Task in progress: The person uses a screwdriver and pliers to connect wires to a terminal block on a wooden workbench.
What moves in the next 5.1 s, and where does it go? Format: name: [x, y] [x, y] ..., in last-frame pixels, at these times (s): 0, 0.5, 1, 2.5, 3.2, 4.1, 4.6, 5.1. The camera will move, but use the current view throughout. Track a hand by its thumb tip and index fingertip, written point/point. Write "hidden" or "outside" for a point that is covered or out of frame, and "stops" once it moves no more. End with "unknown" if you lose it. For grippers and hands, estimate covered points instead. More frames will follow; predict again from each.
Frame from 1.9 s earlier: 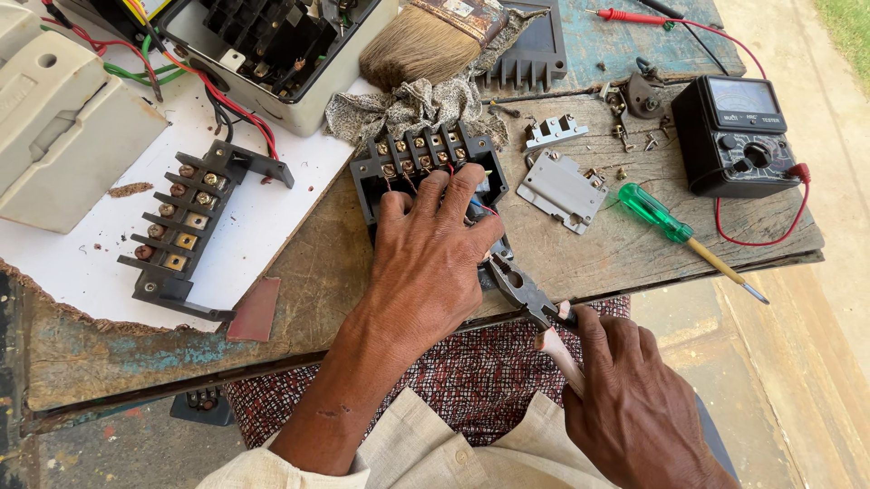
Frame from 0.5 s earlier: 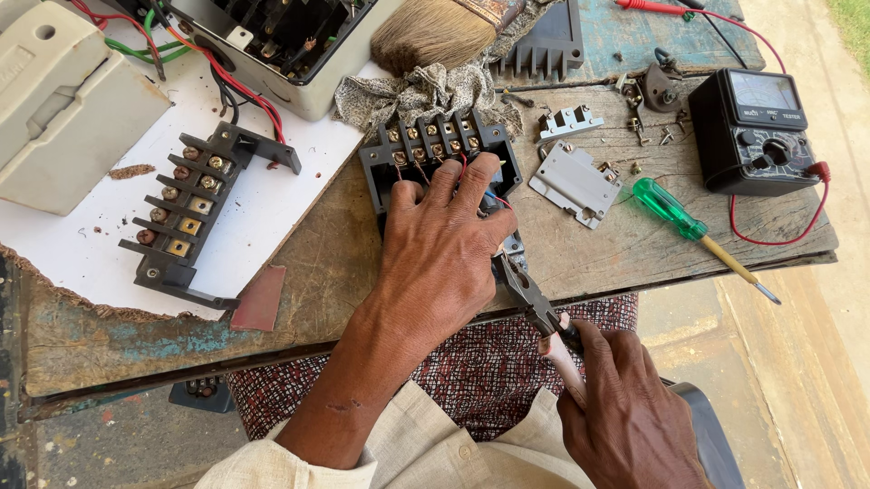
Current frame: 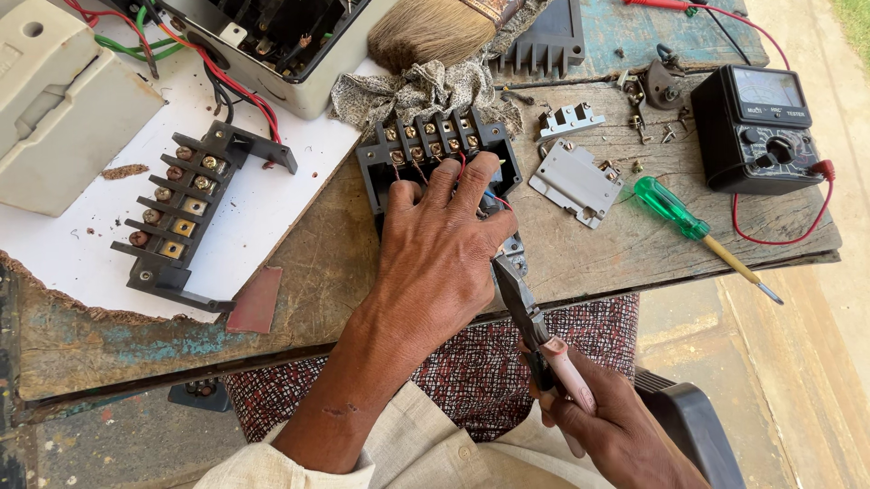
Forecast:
pliers with pink handles: [538, 333] [549, 334] [532, 338] [513, 353] [491, 353] [471, 355] [475, 355] [484, 347]
left hand: [479, 246]/[498, 231] [477, 242]/[501, 227] [476, 248]/[503, 219] [437, 276]/[475, 246] [406, 271]/[452, 248] [421, 253]/[439, 246] stops
right hand: [547, 404]/[540, 381] [561, 406]/[551, 352] [537, 401]/[535, 353] [512, 420]/[518, 357] [514, 433]/[501, 367] [464, 429]/[467, 357] [474, 439]/[469, 368] [482, 433]/[481, 351]

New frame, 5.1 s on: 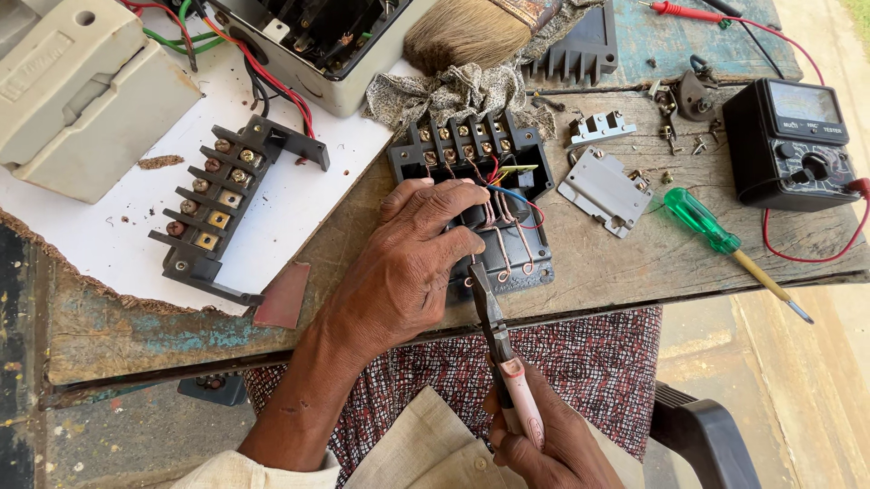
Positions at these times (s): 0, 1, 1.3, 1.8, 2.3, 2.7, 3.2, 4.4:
pliers with pink handles: [504, 350] [505, 346] [507, 345] [512, 349] [506, 350] [508, 347] [530, 377] [525, 349]
left hand: [451, 253]/[475, 248] [462, 250]/[475, 187] [457, 245]/[459, 192] [463, 248]/[458, 200] [465, 241]/[453, 198] [463, 244]/[446, 208] [474, 240]/[450, 202] [483, 225]/[484, 181]
right hand: [502, 437]/[501, 354] [499, 439]/[499, 360] [504, 436]/[505, 361] [514, 448]/[506, 370] [500, 450]/[504, 360] [516, 446]/[520, 354] [530, 443]/[529, 361] [530, 437]/[526, 348]

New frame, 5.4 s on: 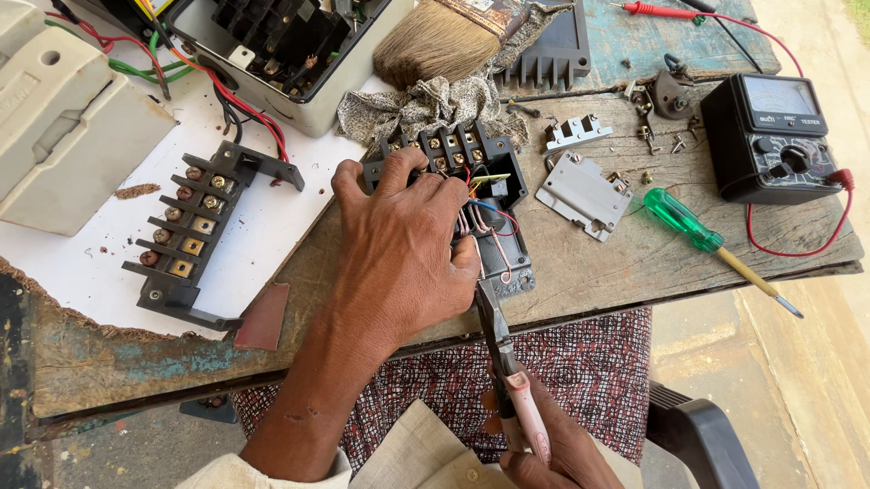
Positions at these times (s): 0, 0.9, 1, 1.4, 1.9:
pliers with pink handles: [510, 369] [515, 340] [510, 337] [559, 342] [581, 271]
left hand: [460, 245]/[453, 207] [490, 235]/[460, 208] [488, 241]/[457, 210] [502, 228]/[480, 190] [529, 290]/[541, 238]
right hand: [515, 445]/[514, 366] [522, 424]/[516, 346] [520, 415]/[516, 337] [568, 406]/[557, 341] [587, 327]/[580, 246]

